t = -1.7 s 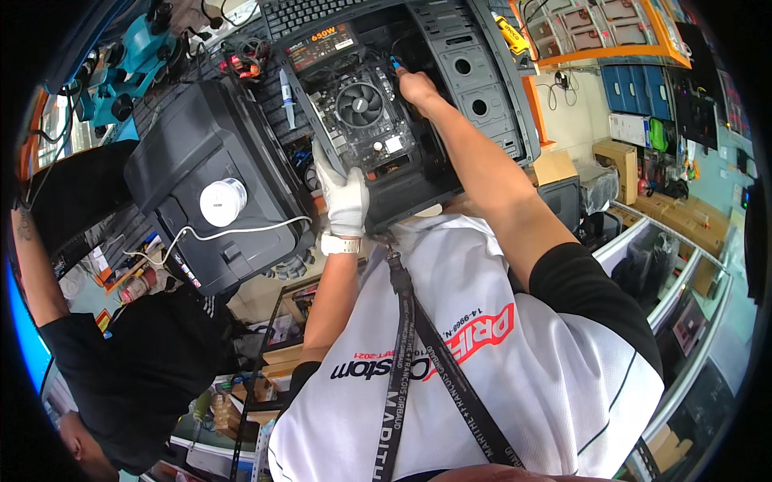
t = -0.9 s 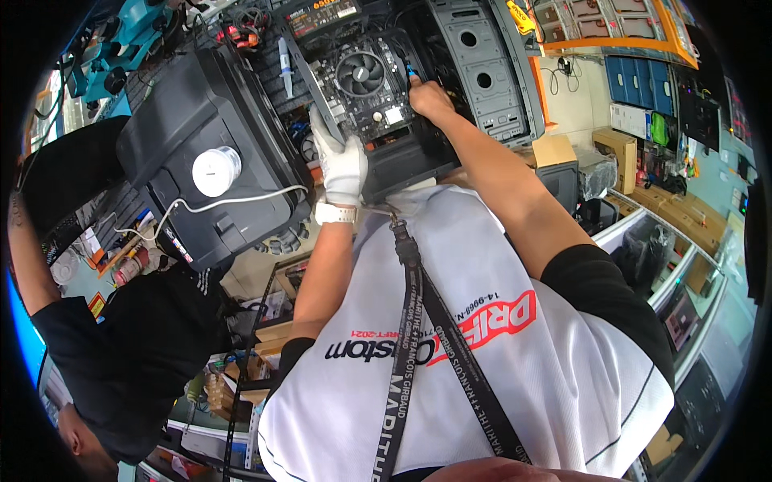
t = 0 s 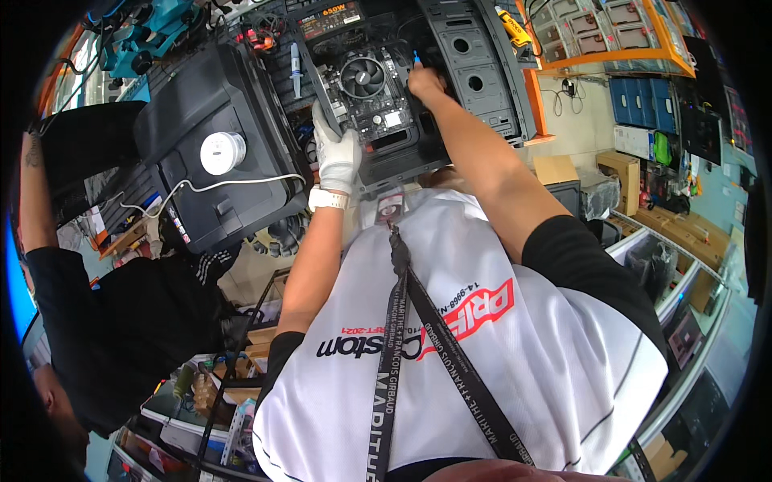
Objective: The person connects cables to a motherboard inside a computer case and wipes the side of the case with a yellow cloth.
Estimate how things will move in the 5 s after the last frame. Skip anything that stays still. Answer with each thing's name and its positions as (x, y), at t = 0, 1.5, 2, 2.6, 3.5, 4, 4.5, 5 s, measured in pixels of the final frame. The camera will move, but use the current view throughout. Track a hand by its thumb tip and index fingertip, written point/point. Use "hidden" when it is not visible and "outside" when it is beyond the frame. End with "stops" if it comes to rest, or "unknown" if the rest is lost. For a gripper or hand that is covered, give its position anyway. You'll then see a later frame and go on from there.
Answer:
black computer case: (410, 82) (416, 71) (413, 75) (430, 79) (420, 90) (419, 85) (427, 78) (425, 77)
small blue-handled brush: (416, 59) (557, 50) hidden hidden hidden hidden hidden hidden
left hand: (351, 133)/(320, 102) (361, 133)/(323, 118) (356, 169)/(334, 166) (358, 166)/(336, 176) (374, 171)/(353, 169) (373, 173)/(350, 164) (367, 153)/(335, 140) (329, 92)/(314, 76)
right hand: (421, 64)/(428, 77) (555, 43)/(541, 44) (510, 22)/(511, 24) (515, 89)/(524, 60) (513, 81)/(532, 71) (508, 79)/(530, 73) (505, 77)/(520, 73) (491, 35)/(511, 29)

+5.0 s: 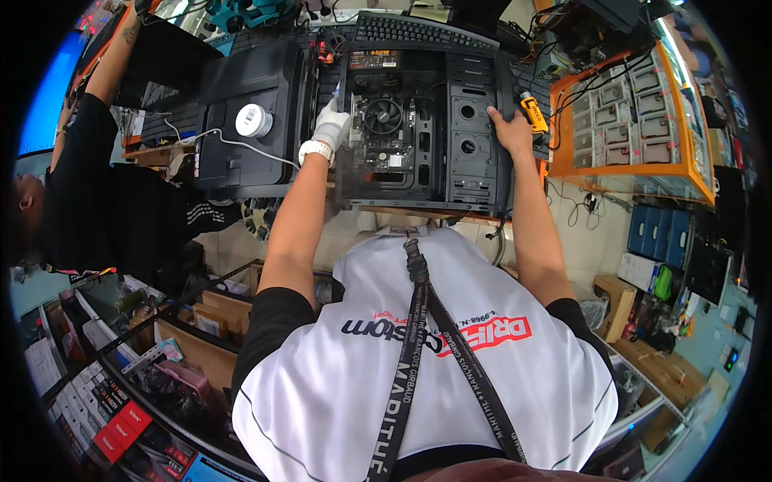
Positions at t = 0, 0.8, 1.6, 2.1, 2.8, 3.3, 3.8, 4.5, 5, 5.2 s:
black computer case: (425, 130) (431, 126) (423, 141) (422, 161) (441, 159) (561, 192) (598, 236) (611, 231) (604, 178) (556, 154)
left hand: (347, 115)/(344, 99) (437, 94)/(415, 58) (340, 133)/(331, 121) (345, 129)/(341, 109) (331, 132)/(306, 90) (448, 30)/outside (696, 190)/(747, 188) unknown
right hand: (491, 109)/(516, 111) (496, 119)/(519, 119) (515, 142)/(527, 138) (503, 122)/(530, 129) (609, 177)/(610, 168) (689, 291)/(687, 276) (649, 300)/(642, 283) (624, 309)/(617, 300) (621, 252)/(634, 246) (600, 220)/(618, 215)

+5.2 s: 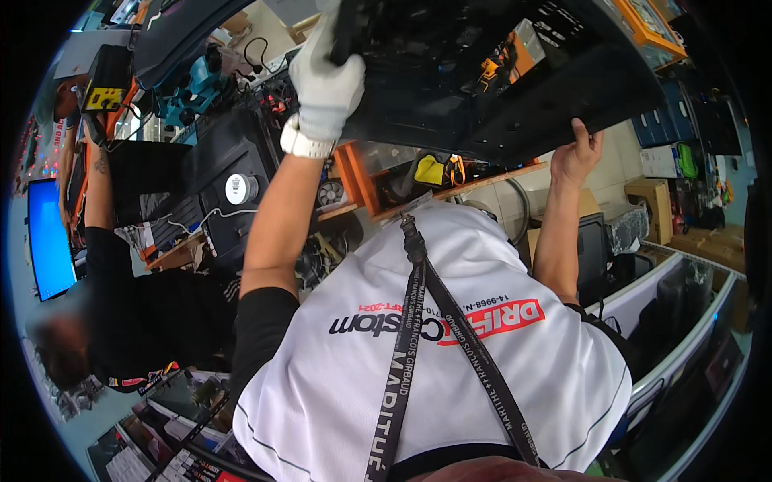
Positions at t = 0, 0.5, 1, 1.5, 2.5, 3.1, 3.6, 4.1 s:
black computer case: (489, 78) (387, 80) (388, 84) (393, 96) (453, 140) (593, 137) (506, 110) (382, 77)
bundle of black power cables: hidden hidden hidden hidden (337, 71) (465, 158) (487, 236) (444, 167)
left hand: (353, 58)/(343, 5) (284, 139)/(260, 113) (305, 132)/(279, 115) (322, 151)/(288, 130) (298, 134)/(334, 127) (442, 177)/(432, 94) (471, 266)/(503, 226) (475, 203)/(468, 207)
right hand: (575, 119)/(590, 105) (493, 80)/(506, 58) (476, 79)/(484, 59) (483, 107)/(492, 105) (501, 97)/(478, 94) (623, 118)/(627, 107) outside/(553, 6) (297, 43)/(345, 43)

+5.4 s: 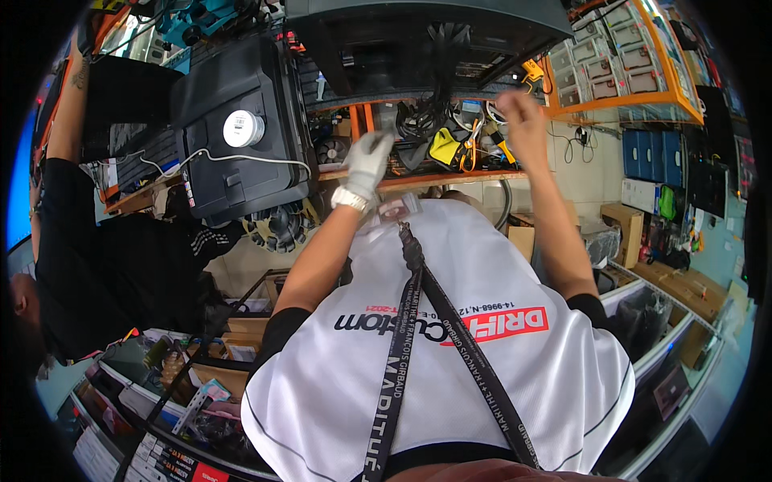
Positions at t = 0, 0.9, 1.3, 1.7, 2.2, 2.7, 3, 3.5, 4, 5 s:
bundle of black power cables: (437, 90) (437, 90) (437, 90) (437, 90) (437, 90) (437, 90) (456, 86) (471, 88) (469, 79) (450, 84)
left hand: (394, 140)/(387, 133) (375, 252)/(377, 263) (364, 256)/(360, 261) (367, 152)/(370, 144) (342, 43)/(357, 31) (420, 69)/(399, 63) (491, 109)/(470, 98) (502, 112)/(476, 106) (480, 129)/(435, 93) (460, 126)/(447, 111)
right hand: (497, 105)/(497, 101) (444, 147)/(441, 123) (442, 148)/(443, 125) (430, 176)/(429, 166) (461, 187)/(462, 178) (480, 169)/(480, 160) (469, 150)/(496, 108) (481, 149)/(485, 114) (486, 140)/(481, 131) (463, 144)/(469, 141)

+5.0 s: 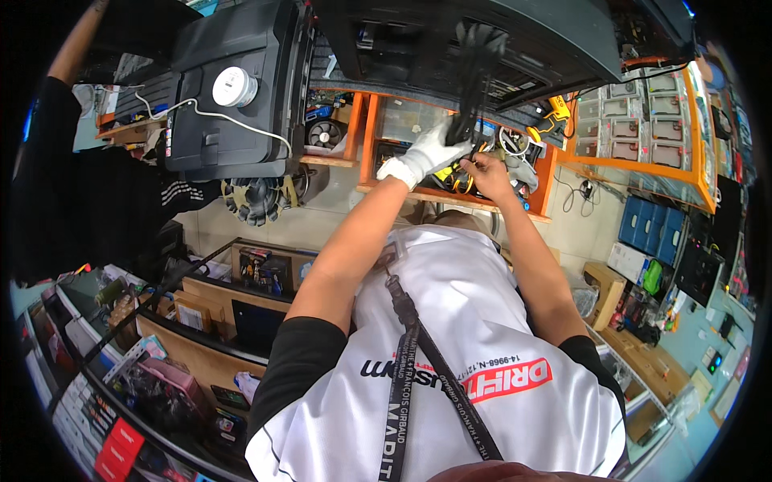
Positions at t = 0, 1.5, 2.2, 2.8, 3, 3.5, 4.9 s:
bundle of black power cables: (470, 96) (426, 116) (427, 122) (438, 109) (440, 104) (459, 88) (466, 101)
left hand: (467, 144)/(458, 124) (401, 137)/(393, 130) (403, 161)/(385, 128) (438, 123)/(418, 100) (426, 113)/(412, 96) (463, 79)/(440, 50) (444, 55)/(445, 59)
right hand: (465, 165)/(472, 163) (510, 167)/(515, 166) (496, 162)/(505, 150) (449, 127)/(458, 100) (462, 127)/(462, 117) (468, 83)/(491, 65) (490, 83)/(485, 82)

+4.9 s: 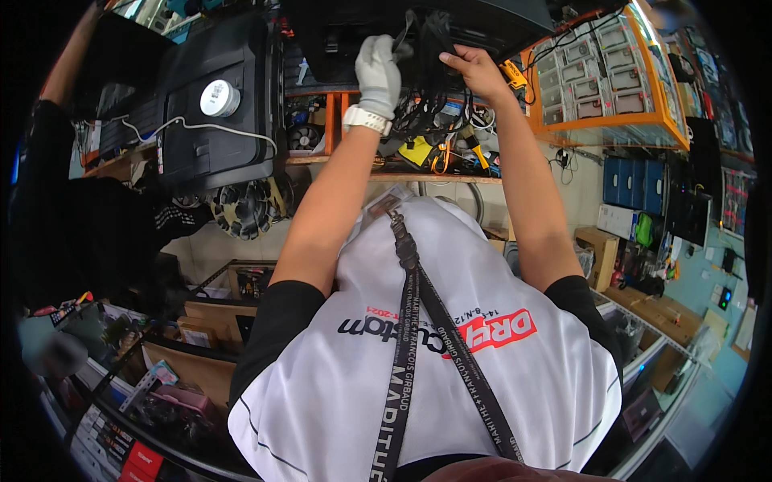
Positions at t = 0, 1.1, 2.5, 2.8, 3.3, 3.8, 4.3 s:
small blue-handled brush: hidden hidden (442, 33) (432, 50) (456, 51) (462, 28) (443, 68)
bundle of black power cables: (425, 78) (434, 60) (418, 59) (421, 66) (425, 65) (420, 68) (418, 75)
left hand: (400, 41)/(401, 45) (415, 47)/(417, 59) (404, 44)/(405, 37) (400, 47)/(402, 46) (416, 55)/(411, 51) (423, 61)/(411, 54) (408, 65)/(418, 55)
right hand: (442, 60)/(439, 61) (437, 86)/(442, 73) (480, 54)/(464, 36) (474, 46)/(450, 29) (484, 54)/(461, 40) (477, 64)/(461, 46) (478, 65)/(462, 52)

